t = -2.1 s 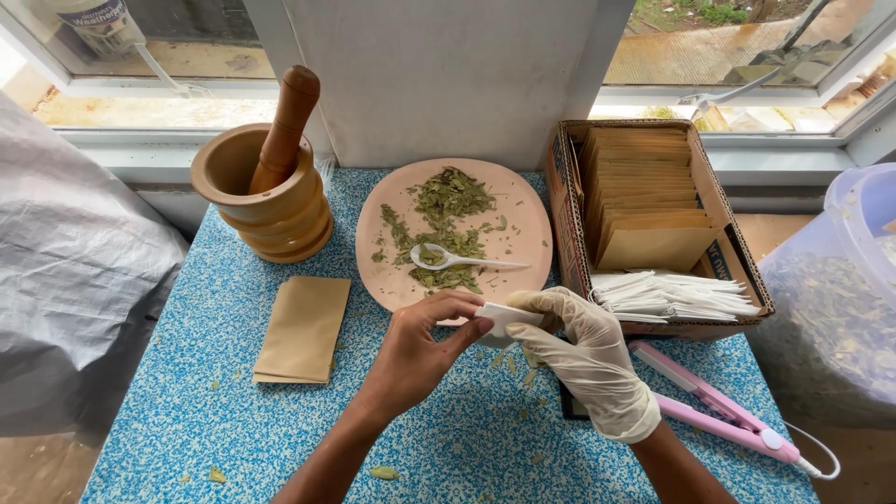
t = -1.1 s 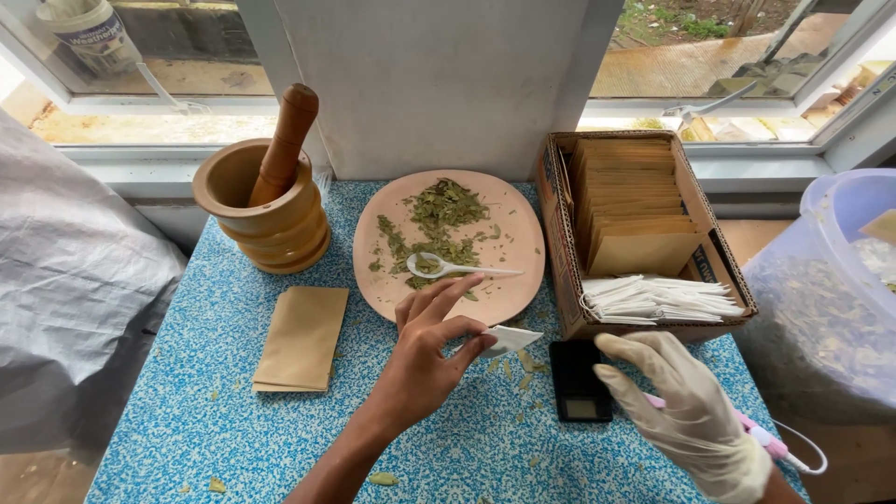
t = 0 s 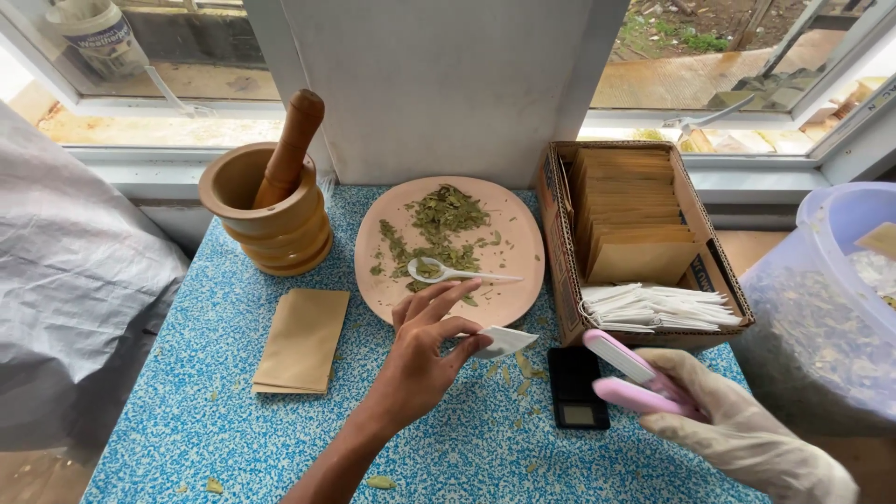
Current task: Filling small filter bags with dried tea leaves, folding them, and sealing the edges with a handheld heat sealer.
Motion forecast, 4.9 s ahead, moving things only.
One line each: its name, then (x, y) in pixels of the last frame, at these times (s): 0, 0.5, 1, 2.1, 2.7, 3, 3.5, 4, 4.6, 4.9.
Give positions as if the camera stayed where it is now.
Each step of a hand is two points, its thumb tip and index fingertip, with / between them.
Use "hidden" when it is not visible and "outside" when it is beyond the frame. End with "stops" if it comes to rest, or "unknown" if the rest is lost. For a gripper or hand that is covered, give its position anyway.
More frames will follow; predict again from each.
white filter tea bag: (504, 342) (482, 342) (483, 351) (481, 355) (482, 356) (482, 356) (481, 357) (490, 346) (474, 353) (477, 357)
pink handheld heat sealer: (652, 388) (541, 328) (519, 341) (518, 346) (519, 346) (520, 346) (519, 346) (520, 348) (505, 345) (504, 342)
left hand: (487, 349)/(487, 335) (478, 338)/(479, 328) (477, 345)/(483, 323) (476, 348)/(484, 323) (476, 348)/(484, 323) (475, 349)/(485, 321) (477, 349)/(485, 322) (476, 334)/(481, 328) (464, 343)/(467, 338) (465, 347)/(472, 339)
right hand: (642, 417)/(621, 365) (537, 353)/(540, 307) (519, 365)/(529, 320) (517, 366)/(530, 324) (518, 366)/(531, 326) (518, 367)/(530, 325) (517, 368)/(529, 327) (515, 352)/(523, 322) (504, 356)/(512, 325) (505, 358)/(513, 325)

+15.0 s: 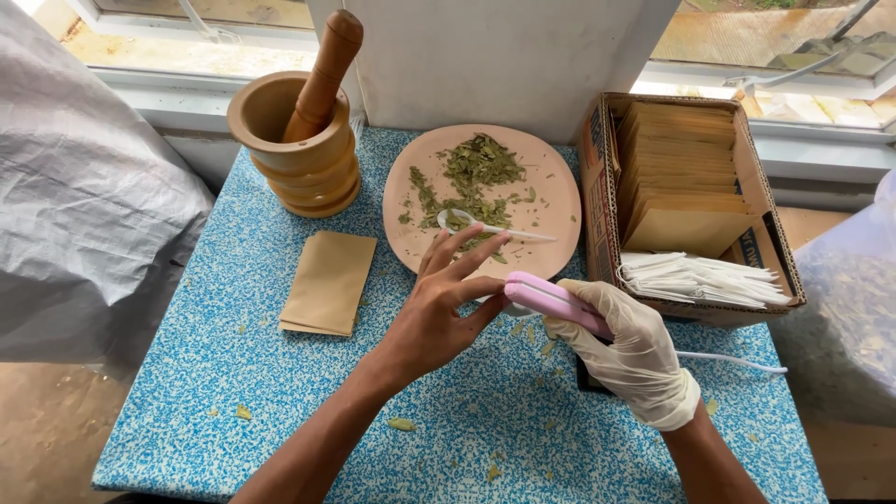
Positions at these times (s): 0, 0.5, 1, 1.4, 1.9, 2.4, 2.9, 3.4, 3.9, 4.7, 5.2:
pink handheld heat sealer: (559, 304) (559, 305) (558, 305) (557, 306) (557, 306) (557, 306) (558, 304) (557, 305) (558, 304) (561, 298) (623, 313)
right hand: (547, 318)/(558, 289) (550, 319)/(562, 290) (548, 318)/(561, 290) (548, 321)/(560, 291) (545, 319)/(559, 289) (548, 319)/(559, 289) (546, 320)/(559, 288) (547, 320)/(559, 290) (548, 317)/(559, 288) (545, 316)/(570, 273) (616, 339)/(627, 289)

